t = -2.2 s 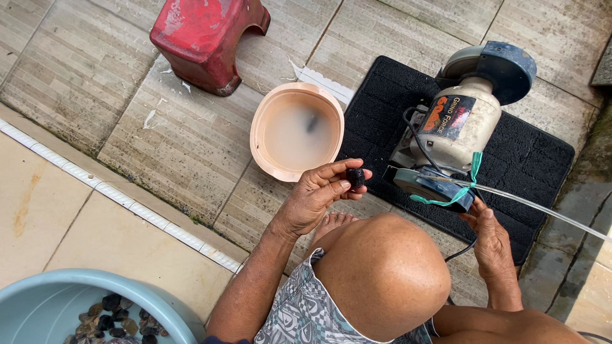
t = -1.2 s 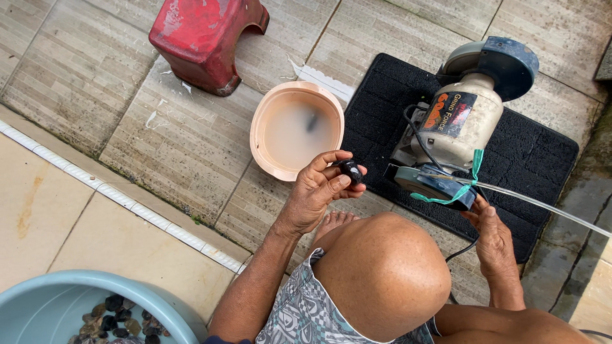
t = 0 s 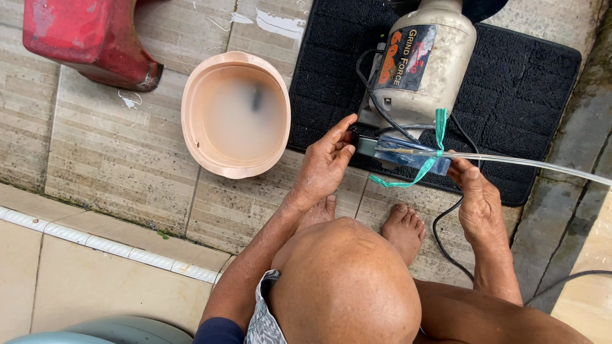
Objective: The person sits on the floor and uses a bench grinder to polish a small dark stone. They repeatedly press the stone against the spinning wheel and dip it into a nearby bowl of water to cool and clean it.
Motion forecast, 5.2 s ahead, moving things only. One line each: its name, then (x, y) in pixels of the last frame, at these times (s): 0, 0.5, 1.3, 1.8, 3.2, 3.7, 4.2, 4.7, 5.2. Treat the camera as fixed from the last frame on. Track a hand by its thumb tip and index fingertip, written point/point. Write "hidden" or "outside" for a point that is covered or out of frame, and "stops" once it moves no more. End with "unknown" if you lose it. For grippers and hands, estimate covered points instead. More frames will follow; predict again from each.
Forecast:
small dark stone: (353, 136) (356, 137) (357, 136) (357, 135) (238, 110) (283, 113) (354, 137) (352, 141) (351, 143)
left hand: (351, 149)/(355, 117) (353, 148)/(359, 122) (354, 148)/(360, 122) (354, 147)/(360, 122) (242, 120)/(238, 103) (284, 127)/(280, 102) (351, 146)/(354, 124) (347, 154)/(348, 129) (347, 156)/(347, 134)

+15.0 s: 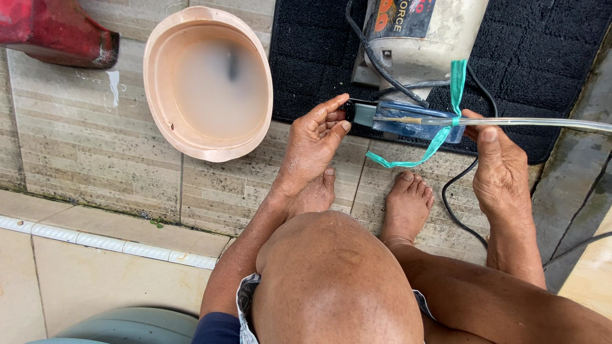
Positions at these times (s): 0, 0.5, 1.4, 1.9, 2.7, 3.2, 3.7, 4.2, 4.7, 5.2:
small dark stone: (349, 110) (349, 110) (348, 112) (344, 110) (287, 111) (246, 113) (276, 127) (323, 93) (349, 97) (353, 98)
left hand: (349, 125)/(346, 98) (348, 126)/(347, 99) (347, 127)/(346, 100) (340, 126)/(338, 95) (232, 115)/(234, 97) (240, 126)/(246, 92) (265, 137)/(273, 100) (324, 104)/(322, 74) (349, 110)/(349, 82) (352, 110)/(353, 83)

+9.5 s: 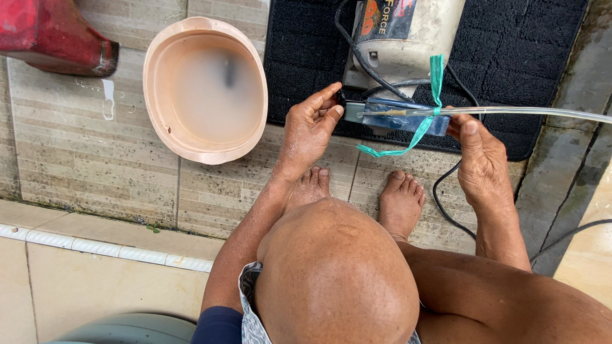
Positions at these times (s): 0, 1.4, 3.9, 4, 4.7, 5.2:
small dark stone: (341, 98) (341, 98) (265, 110) (272, 109) (267, 101) (272, 102)
left hand: (341, 109)/(340, 85) (341, 109)/(340, 85) (282, 129)/(258, 87) (291, 131)/(269, 88) (283, 120)/(258, 79) (287, 122)/(262, 79)

